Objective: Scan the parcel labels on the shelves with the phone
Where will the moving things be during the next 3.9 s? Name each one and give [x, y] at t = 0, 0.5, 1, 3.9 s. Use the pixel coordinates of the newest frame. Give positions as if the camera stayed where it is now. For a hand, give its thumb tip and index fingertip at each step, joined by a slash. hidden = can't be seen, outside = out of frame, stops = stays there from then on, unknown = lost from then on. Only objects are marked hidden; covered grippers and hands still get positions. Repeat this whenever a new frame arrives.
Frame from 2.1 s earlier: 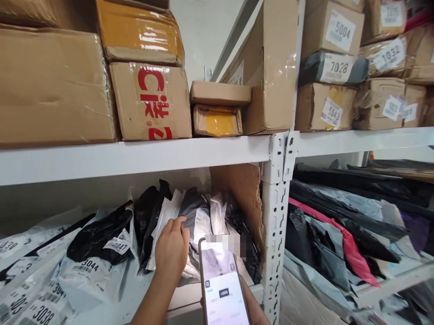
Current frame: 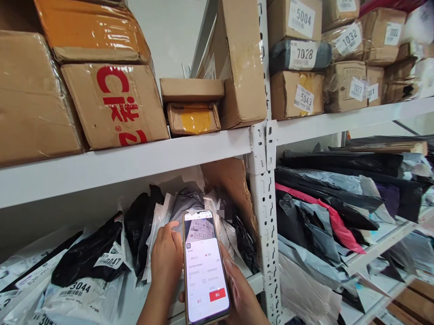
smartphone: [205, 266] [214, 273] [214, 276] [257, 286]
dark grey plastic parcel: [189, 203] [188, 211] [188, 212] [184, 205]
grey parcel with white label: [212, 202] [212, 202] [212, 202] [204, 225]
left hand: [172, 232]/[177, 224] [172, 232]/[177, 223] [173, 232]/[177, 223] [198, 224]/[199, 196]
right hand: [223, 256]/[205, 235] [216, 277]/[210, 239] [213, 292]/[218, 241] [261, 273]/[237, 276]

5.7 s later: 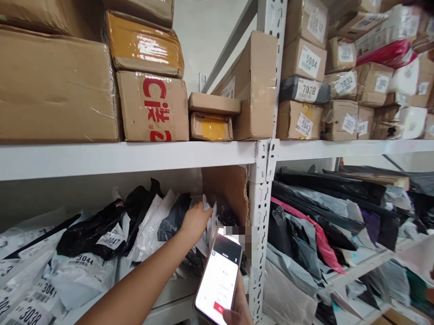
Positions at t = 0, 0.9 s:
right hand: [227, 310]/[224, 255] [227, 272]/[209, 261]

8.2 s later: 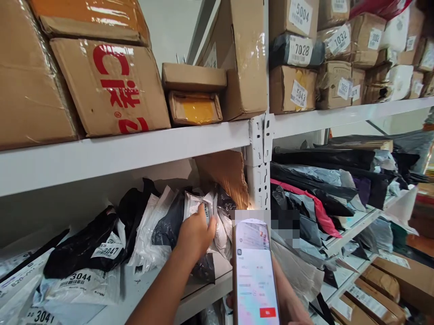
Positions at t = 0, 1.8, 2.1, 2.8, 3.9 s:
smartphone: [256, 275] [208, 246] [209, 248] [246, 277] [241, 271]
right hand: [288, 312]/[247, 240] [222, 246]/[207, 224] [220, 252]/[208, 225] outside/[244, 243] [255, 299]/[241, 242]

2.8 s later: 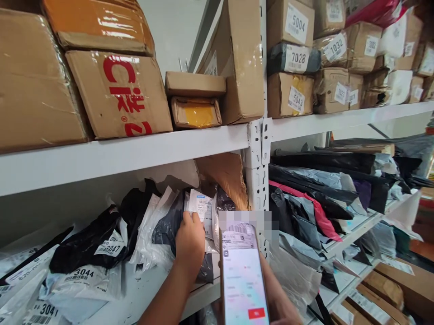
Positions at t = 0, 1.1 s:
left hand: [195, 222]/[196, 220] [204, 214]/[200, 214]
right hand: [269, 321]/[242, 243] [251, 296]/[239, 242]

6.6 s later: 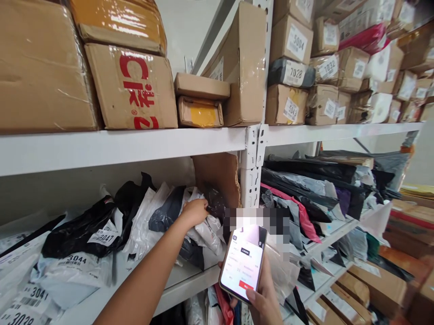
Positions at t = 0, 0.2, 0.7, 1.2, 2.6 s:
smartphone: [243, 260] [238, 255] [234, 268] [210, 252] [225, 254]
white plastic parcel: [210, 229] [205, 227] [202, 215] [197, 197] [200, 219]
left hand: [207, 211]/[207, 211] [202, 208]/[202, 212] [189, 209]/[192, 215] [195, 215]/[193, 218] [191, 211]/[192, 217]
right hand: [248, 288]/[254, 243] [240, 280]/[251, 240] [252, 288]/[234, 241] [233, 238]/[212, 218] [230, 288]/[230, 228]

